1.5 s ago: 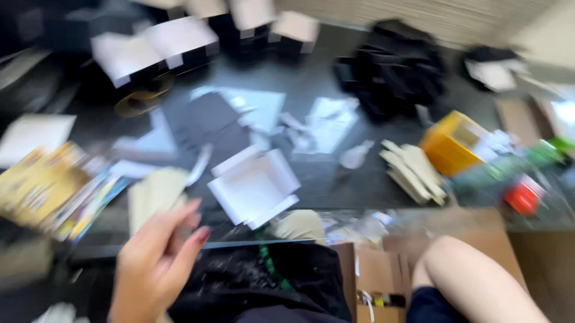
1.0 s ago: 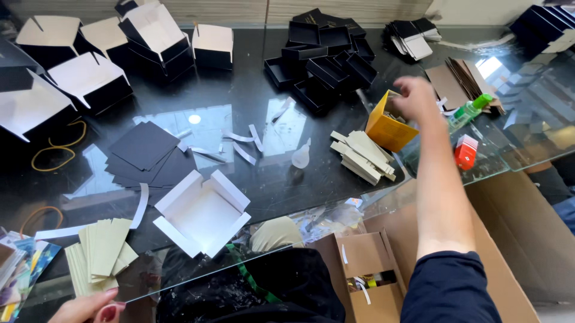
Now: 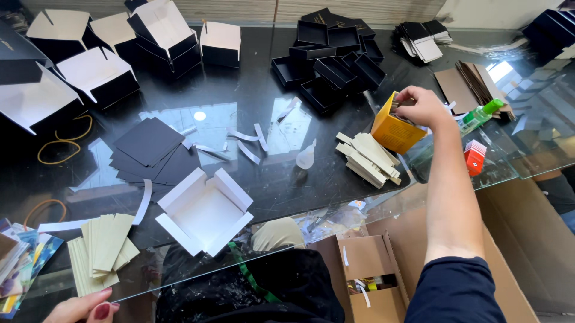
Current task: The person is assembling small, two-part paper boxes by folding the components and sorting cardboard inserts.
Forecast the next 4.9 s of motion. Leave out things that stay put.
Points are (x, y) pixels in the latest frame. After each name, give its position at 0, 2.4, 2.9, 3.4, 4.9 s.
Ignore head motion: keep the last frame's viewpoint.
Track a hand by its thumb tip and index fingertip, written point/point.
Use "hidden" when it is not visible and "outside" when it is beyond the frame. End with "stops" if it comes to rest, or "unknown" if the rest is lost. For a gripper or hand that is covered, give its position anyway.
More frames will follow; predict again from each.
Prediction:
bundle of cardboard strips: hidden (400, 103) (393, 100) (436, 87) (309, 201)
right hand: (395, 112)/(398, 106) (402, 97)/(400, 95) (395, 106)/(394, 106) (448, 92)/(450, 75) (321, 203)/(321, 182)

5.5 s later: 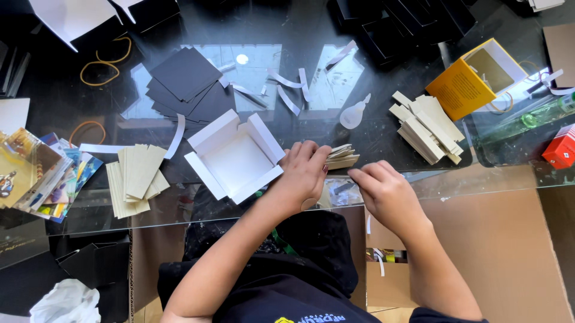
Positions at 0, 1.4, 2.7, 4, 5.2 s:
bundle of cardboard strips: (338, 158) (355, 169) (337, 165) (329, 187) (334, 184)
left hand: (326, 168)/(327, 153) (338, 183)/(341, 164) (328, 173)/(323, 153) (336, 202)/(324, 197) (331, 199)/(339, 187)
right hand: (360, 182)/(353, 177) (354, 178)/(358, 156) (340, 180)/(341, 146) (327, 194)/(322, 180) (342, 192)/(348, 169)

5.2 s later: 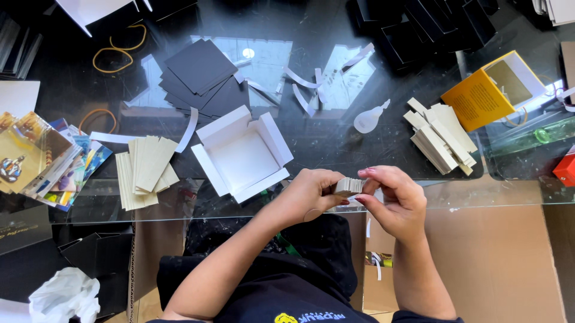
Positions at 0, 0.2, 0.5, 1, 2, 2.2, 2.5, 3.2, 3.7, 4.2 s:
bundle of cardboard strips: (349, 187) (349, 187) (349, 188) (349, 188) (345, 188) (343, 189) (343, 189) (350, 187) (347, 186) (340, 172)
cream cardboard strip: hidden hidden (360, 188) (409, 179) hidden hidden hidden hidden hidden hidden
cream cardboard strip: hidden hidden hidden hidden hidden (354, 189) (374, 190) (454, 139) stops
left hand: (344, 201)/(353, 190) (344, 201)/(353, 189) (344, 201)/(353, 189) (345, 201)/(343, 200) (344, 199)/(351, 188) (344, 199)/(355, 188) (345, 198)/(354, 187) (346, 199)/(353, 187) (351, 201)/(355, 189) (349, 187)/(330, 190)
right hand: (358, 195)/(366, 172) (356, 192)/(362, 170) (357, 191)/(357, 176) (443, 184)/(456, 177) (354, 191)/(350, 178) (354, 191)/(352, 184) (374, 193)/(375, 184) (357, 204)/(365, 166) (358, 190)/(364, 177) (418, 194)/(434, 194)

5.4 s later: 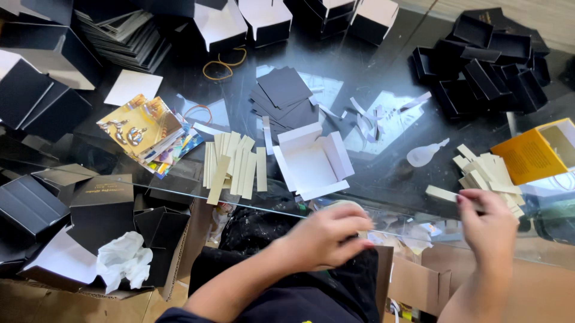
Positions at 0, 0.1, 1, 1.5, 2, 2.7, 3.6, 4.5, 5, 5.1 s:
white folding paper box: (314, 161) (314, 161) (311, 177) (313, 180) (311, 179) (317, 182) (315, 180) (321, 177) (325, 185) (326, 192)
cream cardboard strip: (444, 194) (445, 198) (448, 208) (448, 208) (448, 208) (442, 206) (308, 198) hidden hidden hidden
cream cardboard strip: hidden hidden (444, 205) (444, 205) (444, 205) (444, 205) (444, 205) (444, 205) (451, 197) (424, 185)
left hand: (369, 242)/(370, 230) (334, 221)/(335, 209) (303, 151)/(313, 140) (309, 146)/(320, 136) (301, 143)/(312, 126) (317, 151)/(326, 131) (293, 210)/(310, 178) (302, 212)/(305, 212) (289, 217)/(301, 215) (290, 219)/(302, 214)
right hand: (463, 200)/(461, 195) (458, 208)/(468, 202) (328, 162)/(324, 153) (328, 160)/(325, 154) (328, 160)/(325, 155) (441, 219)/(453, 216) (327, 201)/(326, 203) (337, 220)/(335, 196) (464, 211)/(459, 207) (435, 203)/(429, 196)

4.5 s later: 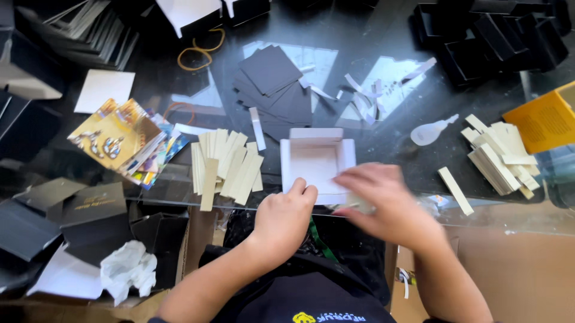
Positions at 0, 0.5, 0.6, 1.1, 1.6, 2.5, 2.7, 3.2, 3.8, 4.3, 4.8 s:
white folding paper box: (317, 166) (323, 174) (325, 181) (324, 181) (323, 175) (328, 172) (321, 169) (322, 167) (321, 169) (319, 165) (323, 164)
cream cardboard strip: (456, 190) (460, 173) (431, 167) (376, 157) (326, 148) hidden hidden hidden hidden hidden hidden
tan cardboard strip: (208, 184) (208, 184) (208, 184) (208, 184) (208, 184) (222, 175) (308, 159) (320, 171) (317, 179) (323, 188) hidden
left hand: (300, 204)/(304, 203) (287, 210)/(300, 207) (289, 212)/(301, 205) (287, 196)/(300, 189) (304, 219)/(305, 201) (322, 208)/(311, 180) (315, 213)/(303, 184) (310, 210)/(299, 183) (306, 211)/(298, 183) (302, 201)/(314, 186) (300, 199)/(313, 193)
right hand: (338, 210)/(334, 185) (474, 185)/(468, 180) (443, 182)/(436, 174) (343, 176)/(348, 175) (348, 160)/(343, 134) (251, 167)/(234, 167) (322, 159)/(320, 160) (347, 169)/(342, 170) (339, 179)/(339, 182) (340, 183)/(341, 185) (337, 187)/(347, 186)

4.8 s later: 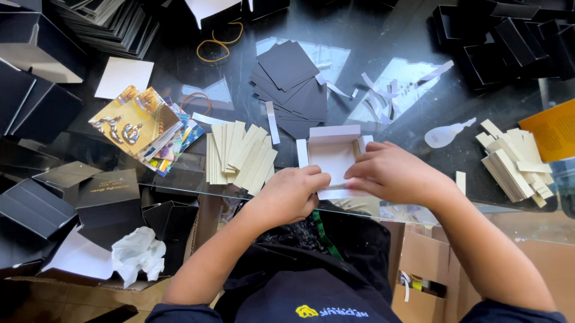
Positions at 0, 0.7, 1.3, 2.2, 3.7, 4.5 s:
white folding paper box: (335, 161) (341, 161) (349, 163) (328, 160) stops
cream cardboard strip: hidden hidden hidden hidden (326, 170) (328, 183)
left hand: (310, 195)/(323, 190) (325, 200)/(332, 194) (306, 171)/(317, 173) (251, 163)/(260, 161) (310, 189)/(306, 174) (304, 187)/(317, 182)
right hand: (348, 184)/(357, 184) (355, 195)/(353, 183) (385, 178)/(362, 168) (347, 165)/(338, 151) (353, 175)/(351, 176) (347, 181)/(347, 186)

